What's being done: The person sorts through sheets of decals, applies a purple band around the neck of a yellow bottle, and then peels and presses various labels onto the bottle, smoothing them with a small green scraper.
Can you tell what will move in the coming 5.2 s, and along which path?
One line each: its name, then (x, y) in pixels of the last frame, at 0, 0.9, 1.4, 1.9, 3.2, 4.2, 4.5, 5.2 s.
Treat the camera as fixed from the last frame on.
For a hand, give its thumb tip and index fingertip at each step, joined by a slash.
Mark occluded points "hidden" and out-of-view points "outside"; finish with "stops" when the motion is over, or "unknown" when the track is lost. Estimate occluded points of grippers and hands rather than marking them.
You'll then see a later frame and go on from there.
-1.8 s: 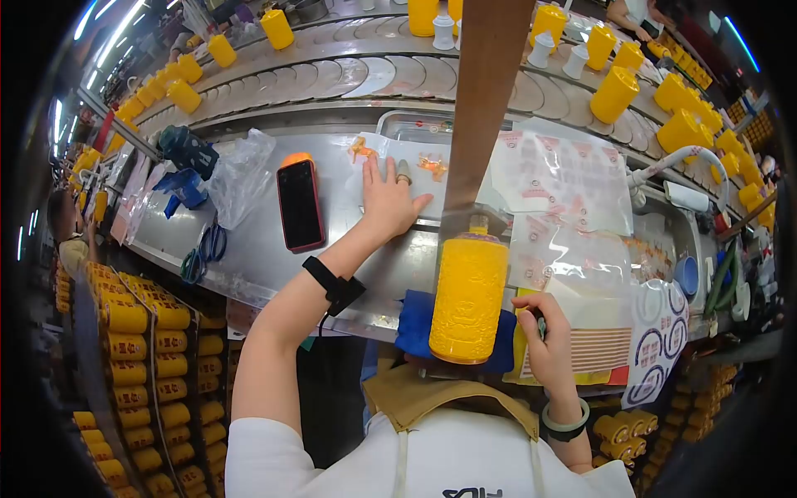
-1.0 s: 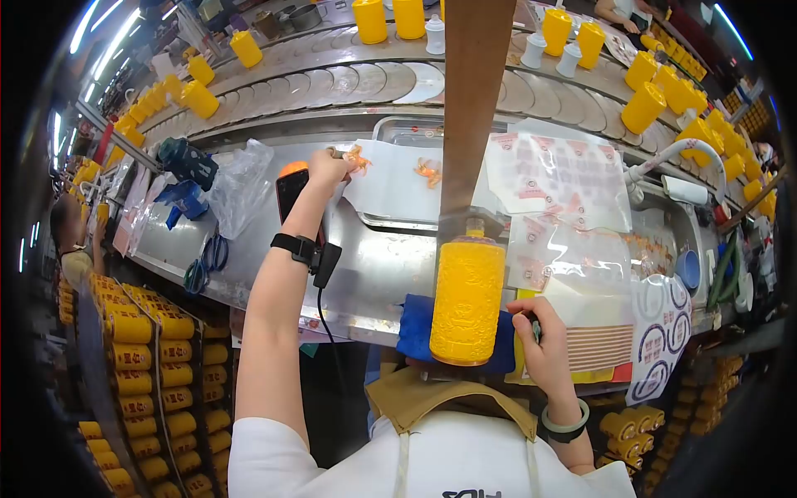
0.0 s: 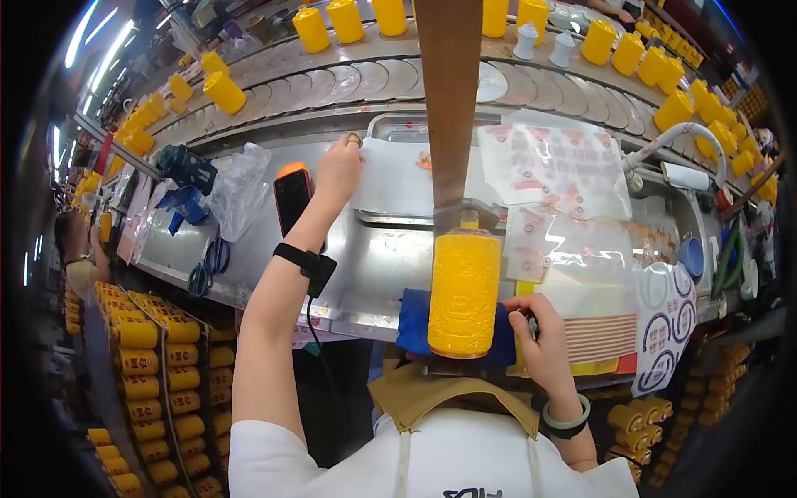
brown horse decal: (366, 168) (406, 203) (459, 277) (467, 277) (470, 286) stops
small green and black scraper: (532, 325) (495, 350) (514, 281) stops
left hand: (362, 156)/(356, 142) (391, 202)/(384, 174) (435, 284)/(416, 246) (452, 278)/(442, 241) (446, 284)/(438, 246) (447, 295)/(434, 248) (455, 301)/(439, 249) (459, 303)/(440, 249)
right hand: (513, 316)/(513, 305) (469, 352)/(491, 289) (484, 280)/(501, 240) (484, 279)/(496, 240) (488, 286)/(499, 242) (489, 280)/(498, 240) stops

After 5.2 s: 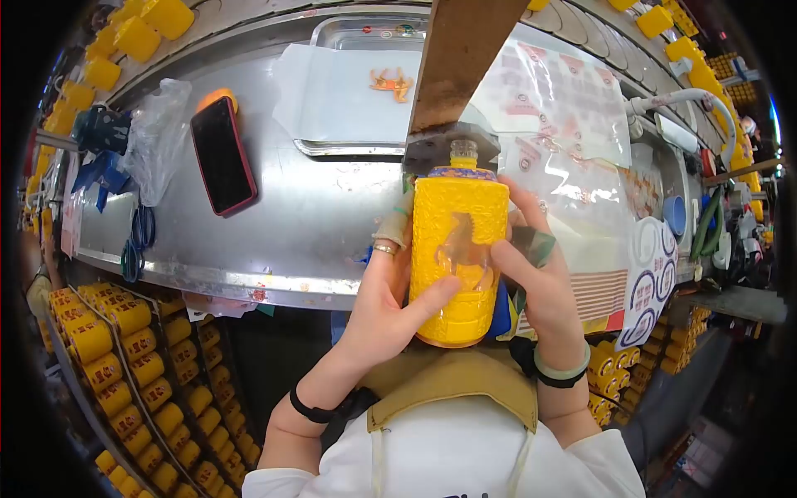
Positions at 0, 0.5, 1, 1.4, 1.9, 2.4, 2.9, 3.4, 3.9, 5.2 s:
brown horse decal: (464, 251) (464, 251) (468, 253) (469, 255) (469, 253) (466, 250) (467, 252) (447, 250) (445, 250) (476, 248)
small green and black scraper: (530, 251) (523, 237) (512, 216) (467, 222) (564, 235) (530, 237) (547, 230) (533, 240) (529, 241) hidden
left hand: (458, 282)/(422, 197) (457, 282)/(422, 199) (460, 283)/(422, 196) (448, 281)/(417, 202) (489, 352)/(441, 244) (482, 333)/(445, 249) (482, 333)/(445, 245) (473, 335)/(446, 248) (475, 325)/(437, 240) (472, 320)/(393, 228)

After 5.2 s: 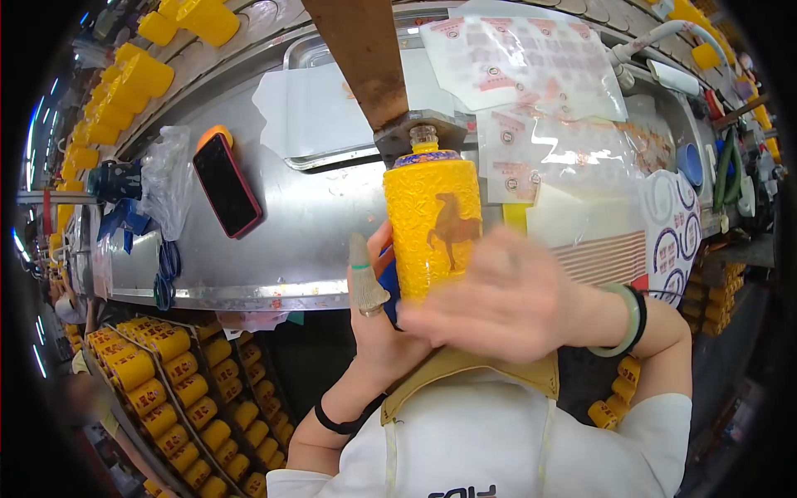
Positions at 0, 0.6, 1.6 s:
brown horse decal: (453, 229) (432, 234) (430, 235)
small green and black scraper: hidden (519, 159) (510, 232)
left hand: (459, 302)/(372, 223) (446, 312)/(376, 226) (443, 268)/(380, 185)
right hand: (454, 299)/(427, 290) (512, 164)/(519, 124) (470, 243)/(489, 199)

